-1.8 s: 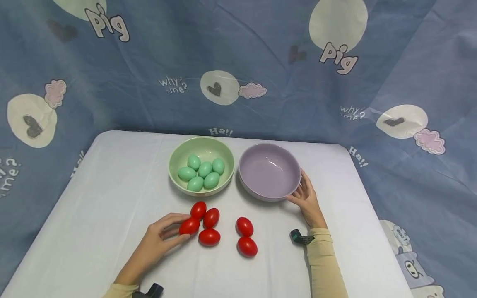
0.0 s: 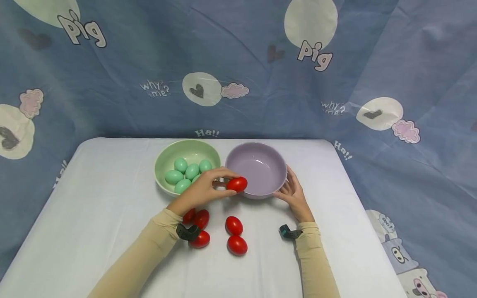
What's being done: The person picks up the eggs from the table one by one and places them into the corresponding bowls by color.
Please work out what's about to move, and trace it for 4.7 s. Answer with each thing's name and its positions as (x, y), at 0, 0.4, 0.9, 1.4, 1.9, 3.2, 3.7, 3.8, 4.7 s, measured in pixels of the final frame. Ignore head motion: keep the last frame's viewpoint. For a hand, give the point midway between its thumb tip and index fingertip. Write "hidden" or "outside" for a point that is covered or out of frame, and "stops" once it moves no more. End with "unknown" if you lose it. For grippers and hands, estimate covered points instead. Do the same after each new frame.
red egg: (237, 185) (249, 179) (264, 170) (272, 171) (274, 173) (262, 181) stops
left hand: (231, 185) (244, 179) (258, 170) (267, 171) (268, 174) (260, 171) (252, 171) (249, 172) (220, 192)

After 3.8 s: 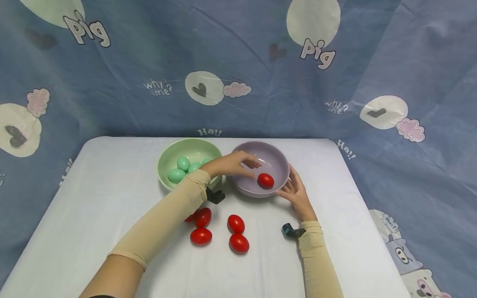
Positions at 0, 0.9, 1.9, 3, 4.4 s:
red egg: (189, 213) (189, 213) (189, 213) (187, 212) (200, 204)
left hand: (251, 171) (222, 191) (191, 207) (187, 211) (199, 203)

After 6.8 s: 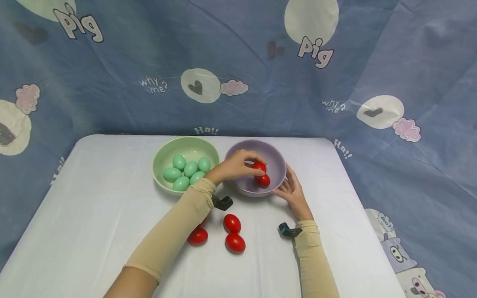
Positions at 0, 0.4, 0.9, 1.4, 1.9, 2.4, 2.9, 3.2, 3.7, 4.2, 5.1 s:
red egg: (259, 169) (265, 167) (269, 168) (271, 171) (271, 172) (266, 179) (265, 173) stops
left hand: (258, 169) (264, 167) (268, 169) (269, 175) (268, 176) (267, 175) (261, 173) (258, 171) (244, 172) (231, 183) (206, 213)

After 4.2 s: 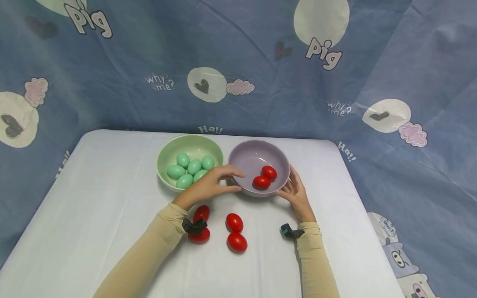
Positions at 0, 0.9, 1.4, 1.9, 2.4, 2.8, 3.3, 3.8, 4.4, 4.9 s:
red egg: (201, 214) (201, 214) (201, 214) (199, 215) (199, 213) (203, 210) (211, 204) (219, 195) (230, 181) (239, 174)
left hand: (236, 183) (209, 211) (200, 214) (198, 214) (198, 212) (202, 210) (210, 203) (218, 194) (228, 180) (237, 173)

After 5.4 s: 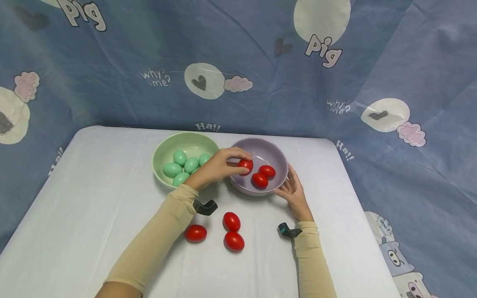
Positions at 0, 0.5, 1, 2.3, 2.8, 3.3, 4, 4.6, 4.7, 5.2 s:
red egg: (245, 166) (253, 159) (261, 156) (268, 160) (265, 164) (260, 166) (256, 161) stops
left hand: (244, 165) (251, 157) (260, 154) (266, 161) (265, 164) (262, 161) (253, 161) (246, 162) (244, 162) (235, 175)

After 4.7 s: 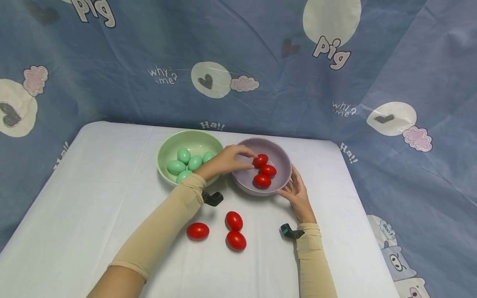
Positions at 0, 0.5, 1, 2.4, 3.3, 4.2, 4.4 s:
red egg: (198, 231) (198, 231) (198, 231) (198, 231) (197, 232) (199, 222) (203, 216)
left hand: (248, 162) (239, 174) (230, 187) (199, 230) (198, 232) (200, 222) (203, 216)

